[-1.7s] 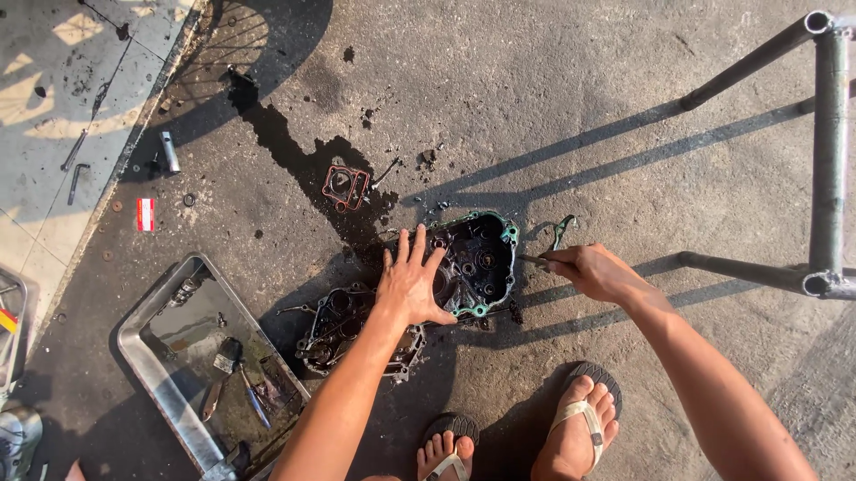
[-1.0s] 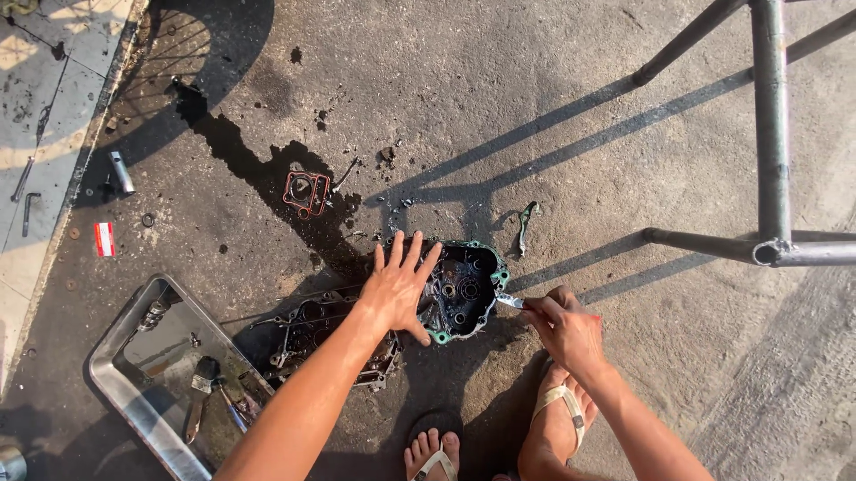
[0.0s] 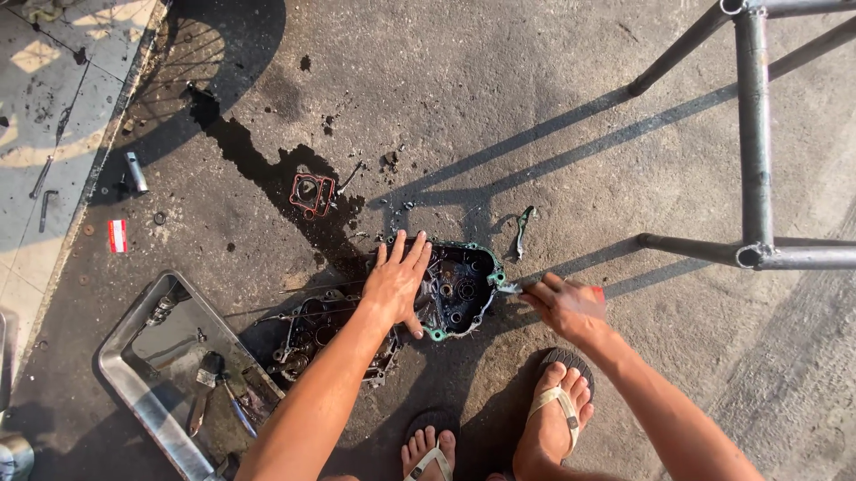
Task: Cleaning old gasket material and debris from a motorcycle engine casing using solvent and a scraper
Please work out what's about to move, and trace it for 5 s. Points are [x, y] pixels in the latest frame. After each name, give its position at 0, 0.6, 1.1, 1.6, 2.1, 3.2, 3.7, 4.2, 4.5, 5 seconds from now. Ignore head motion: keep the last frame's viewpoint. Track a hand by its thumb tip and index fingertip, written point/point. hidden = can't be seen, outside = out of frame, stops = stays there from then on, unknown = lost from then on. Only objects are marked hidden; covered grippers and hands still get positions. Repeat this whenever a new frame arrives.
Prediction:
red-handled scraper knife: [546, 291] [550, 308] [544, 309] [539, 309] [536, 314] [584, 298] [552, 297] [547, 292] stops
right hand: [523, 295]/[526, 292] [521, 312]/[526, 307] [516, 305]/[527, 303] [508, 298]/[514, 298] [512, 305]/[517, 302] [542, 270]/[548, 273] [541, 292]/[546, 277] [530, 294]/[534, 289] [527, 291]/[532, 286] [522, 284]/[527, 283]

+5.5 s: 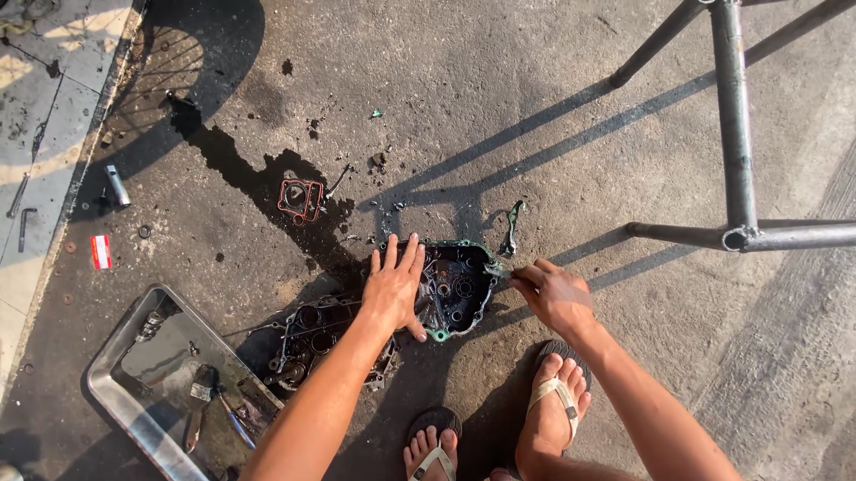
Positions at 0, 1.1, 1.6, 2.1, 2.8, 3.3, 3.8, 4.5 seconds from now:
black engine casing half with long studs: [441, 287] [441, 287] [441, 287] [441, 287] [426, 284] [434, 277] [434, 266] [416, 253]
red-handled scraper knife: [534, 279] [530, 261] [529, 278] [500, 263] [518, 253] [538, 249] [517, 273] [518, 281]
left hand: [426, 339]/[421, 245] [411, 328]/[423, 261] [416, 353]/[417, 257] [379, 277]/[387, 238] [445, 305]/[442, 299] [453, 317]/[452, 319] [434, 317]/[422, 306] [449, 298]/[405, 231]
right hand: [512, 285]/[515, 281] [518, 269]/[518, 263] [518, 285]/[518, 278] [484, 266]/[487, 262] [509, 262]/[511, 254] [525, 261]/[527, 256] [509, 274]/[511, 270] [511, 287]/[512, 280]

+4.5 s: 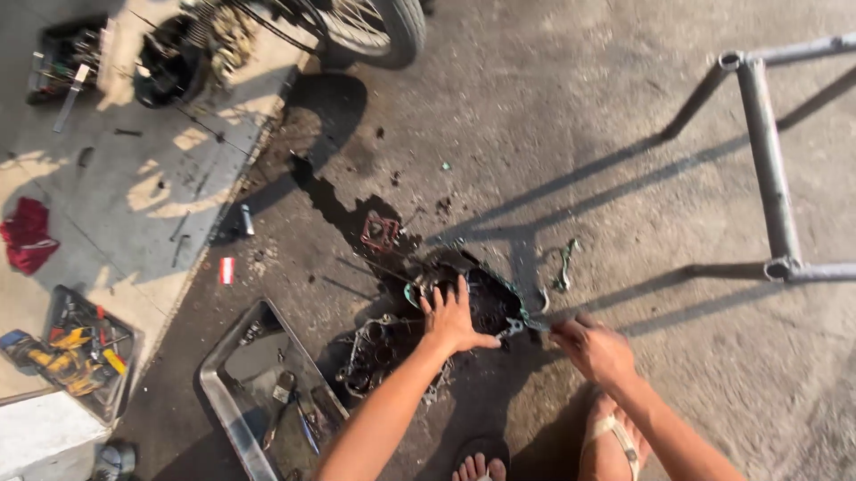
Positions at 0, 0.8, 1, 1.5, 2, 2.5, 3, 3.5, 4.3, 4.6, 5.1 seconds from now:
black engine casing half with long studs: [465, 297] [464, 275] [465, 273] [467, 277] [463, 279] [459, 278] [477, 295] [527, 284] [527, 282] [536, 292] [536, 292]
red-handled scraper knife: [563, 334] [557, 317] [552, 306] [564, 321] [562, 310] [559, 304] [579, 342] [605, 359] [599, 348] [601, 348] [607, 324]
left hand: [494, 343]/[458, 277] [495, 341]/[459, 272] [495, 342]/[460, 272] [493, 343]/[459, 275] [495, 345]/[459, 275] [494, 344]/[458, 275] [499, 357]/[482, 279] [512, 353]/[529, 273] [512, 352]/[526, 280] stops
right hand: [556, 339]/[558, 333] [542, 322]/[546, 320] [539, 312]/[545, 310] [542, 329]/[547, 327] [546, 319]/[550, 315] [545, 315]/[548, 316] [567, 351]/[570, 343] [589, 363]/[592, 358] [577, 353]/[581, 347] [577, 348]/[583, 343] [582, 326]/[587, 320]

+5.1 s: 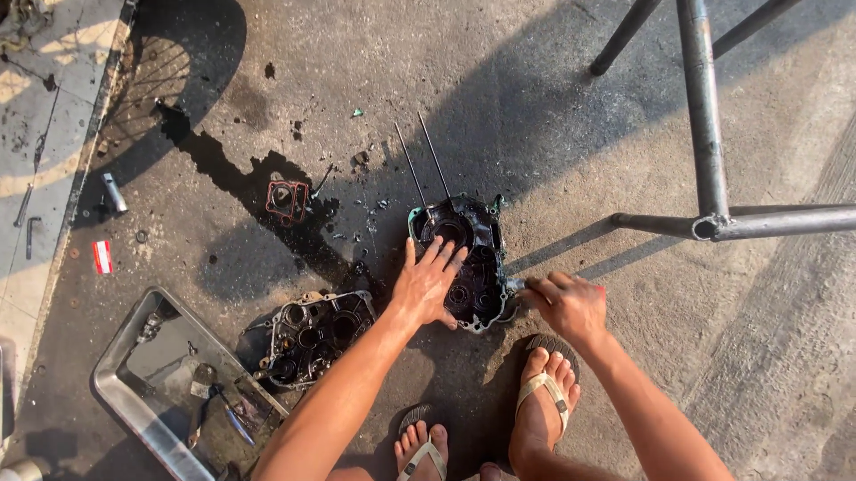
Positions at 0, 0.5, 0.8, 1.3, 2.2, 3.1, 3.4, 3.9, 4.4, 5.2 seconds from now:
black engine casing half with long studs: [460, 265] [460, 265] [460, 265] [460, 265] [460, 265] [460, 265] [460, 265] [460, 265] [456, 257] [454, 244]
red-handled scraper knife: [550, 287] [545, 304] [570, 297] [577, 279] [545, 258] [584, 286] [566, 290] [519, 246] [517, 232] [532, 260]
curved dark gasket scrap: hidden hidden hidden hidden hidden [491, 233] [492, 235] [441, 131] [425, 102] [425, 102]
left hand: [455, 329]/[462, 250] [459, 342]/[459, 262] [474, 358]/[474, 276] [483, 352]/[484, 271] [457, 326]/[456, 249] [488, 244]/[490, 231] [487, 237]/[484, 242] [455, 149]/[440, 165] [427, 277]/[418, 215] [410, 229]/[446, 199]
right hand: [524, 292]/[530, 284] [524, 303]/[530, 295] [541, 303]/[548, 292] [551, 292]/[554, 283] [519, 272]/[534, 268] [568, 289]/[572, 285] [551, 293]/[556, 287] [507, 260]/[506, 251] [503, 233]/[504, 229] [517, 265]/[517, 260]

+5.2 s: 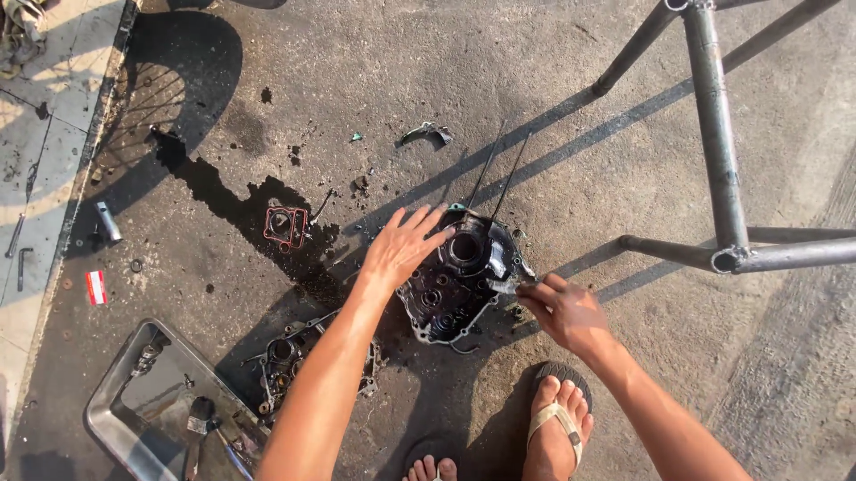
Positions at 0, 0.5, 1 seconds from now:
red-handled scraper knife: [539, 293] [560, 282] [564, 273]
left hand: [410, 257]/[447, 226] [482, 317]/[447, 239] [478, 318]/[450, 247]
right hand: [524, 298]/[524, 292] [537, 293]/[539, 288] [541, 273]/[542, 272]

